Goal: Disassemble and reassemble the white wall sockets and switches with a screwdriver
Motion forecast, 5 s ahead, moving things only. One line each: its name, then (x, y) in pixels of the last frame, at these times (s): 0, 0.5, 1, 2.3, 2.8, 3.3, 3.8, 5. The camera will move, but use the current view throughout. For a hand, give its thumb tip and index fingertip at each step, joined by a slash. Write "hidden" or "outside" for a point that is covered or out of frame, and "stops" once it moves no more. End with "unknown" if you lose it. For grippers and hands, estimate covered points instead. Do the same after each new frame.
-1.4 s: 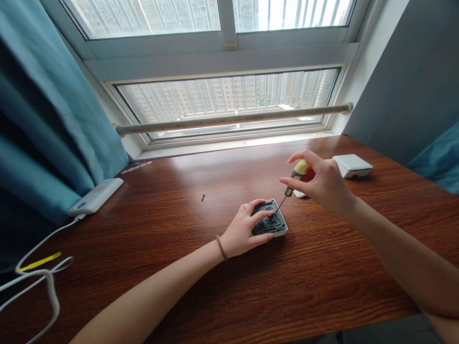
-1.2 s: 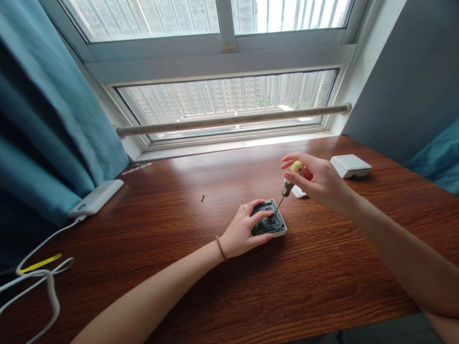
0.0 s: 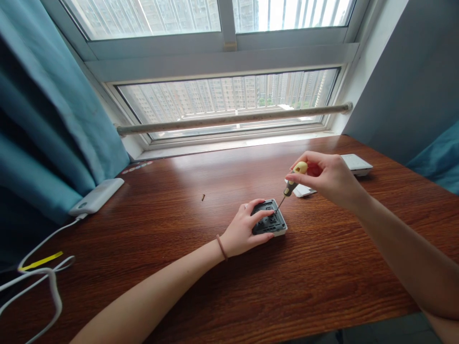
yellow and gray screwdriver: (291, 186) (287, 182) (284, 184) (286, 184) (318, 154) (315, 189) (314, 190) (311, 192)
small dark screw: (203, 197) (203, 197) (203, 197) (203, 197) (203, 197) hidden hidden (252, 221)
right hand: (288, 177)/(296, 177) (292, 181)/(279, 167) (280, 180)/(286, 170) (283, 182)/(294, 171) (327, 138)/(327, 148) (320, 170)/(319, 181) (319, 171)/(319, 182) (315, 173)/(316, 183)

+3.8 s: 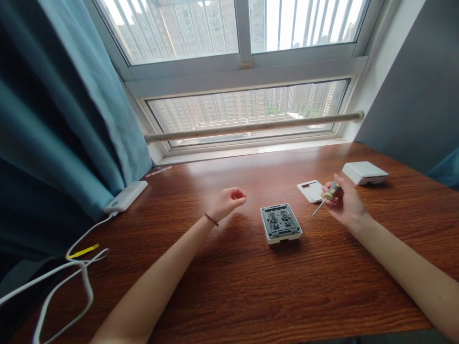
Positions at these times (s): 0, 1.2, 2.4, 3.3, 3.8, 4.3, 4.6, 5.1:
yellow and gray screwdriver: (329, 195) (326, 197) (295, 184) (292, 189) (294, 195) (287, 191) (287, 189) (289, 195)
left hand: (247, 202)/(246, 202) (272, 220)/(270, 221) stops
right hand: (333, 176)/(334, 187) (330, 178)/(331, 188) (289, 182)/(296, 178) (287, 188)/(293, 181) (283, 199)/(295, 191) (284, 197)/(286, 184) (284, 194)/(291, 184) (280, 201)/(291, 193)

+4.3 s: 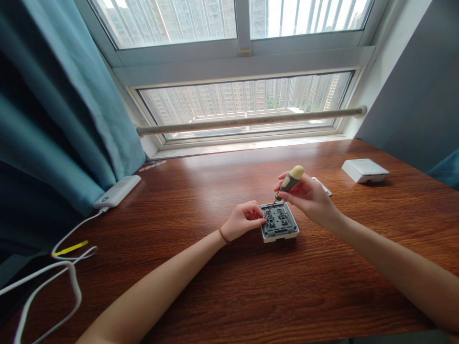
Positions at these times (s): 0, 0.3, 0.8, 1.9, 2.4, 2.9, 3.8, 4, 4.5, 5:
left hand: (268, 221)/(264, 220) (268, 221)/(264, 219) (268, 222)/(265, 219) (269, 233)/(270, 208) stops
right hand: (280, 195)/(283, 182) (280, 192)/(288, 182) (277, 200)/(288, 191) (279, 199)/(285, 192) (282, 194)/(281, 182) (278, 197)/(285, 190) (277, 203)/(278, 196) (281, 201)/(277, 194) (279, 195)/(276, 185) (274, 206)/(276, 197)

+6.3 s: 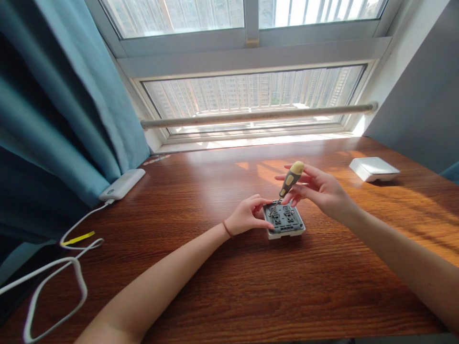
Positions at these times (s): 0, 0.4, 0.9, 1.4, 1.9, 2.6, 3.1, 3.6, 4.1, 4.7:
yellow and gray screwdriver: (286, 186) (294, 191) (289, 188) (291, 186) (290, 191) (292, 194) (294, 191) (295, 192) (290, 188) (294, 187)
right hand: (293, 186)/(287, 172) (285, 195)/(290, 189) (290, 192)/(289, 179) (293, 185)/(289, 171) (293, 193)/(293, 168) (301, 189)/(290, 167) (298, 182)/(295, 174) (295, 196)/(291, 178) (297, 189)/(289, 166) (292, 188)/(288, 175)

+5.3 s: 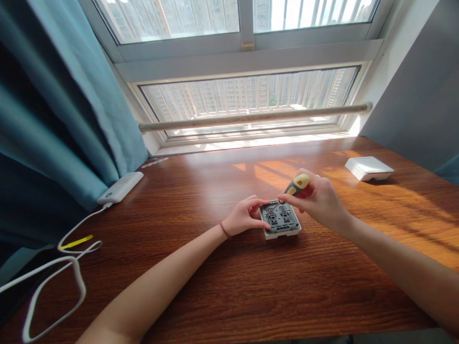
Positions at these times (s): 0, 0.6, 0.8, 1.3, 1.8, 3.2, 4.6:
right hand: (280, 197)/(295, 196) (285, 188)/(282, 176) (285, 195)/(282, 186) (279, 197)/(288, 196) (284, 199)/(279, 190) (285, 195)/(295, 182) (282, 203)/(291, 188)

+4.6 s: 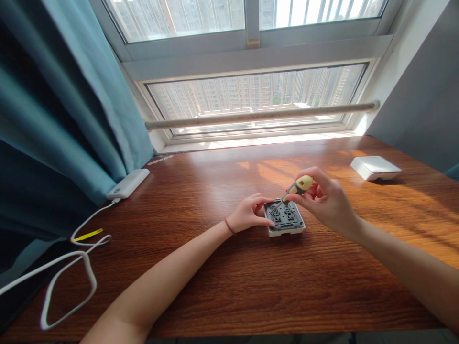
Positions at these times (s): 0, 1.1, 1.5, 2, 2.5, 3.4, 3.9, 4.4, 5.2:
yellow and gray screwdriver: hidden hidden hidden (317, 192) (317, 196) (323, 200) stops
white switch rocker cover: hidden hidden (321, 184) (321, 184) (321, 184) (322, 186) (324, 185) (291, 206) (286, 207)
left hand: (275, 227)/(276, 202) (276, 228)/(276, 202) (276, 228)/(275, 202) (275, 223)/(276, 201) (276, 219)/(277, 200) (275, 218)/(277, 200) (275, 219)/(276, 200) (279, 206)/(278, 197) (287, 222)/(277, 199)
right hand: (287, 200)/(297, 186) (289, 188)/(293, 178) (316, 165)/(320, 160) (305, 193)/(310, 195) (302, 197)/(310, 198) (319, 191)/(331, 187) (322, 188)/(330, 182) (292, 223)/(298, 214) (290, 220)/(283, 216)

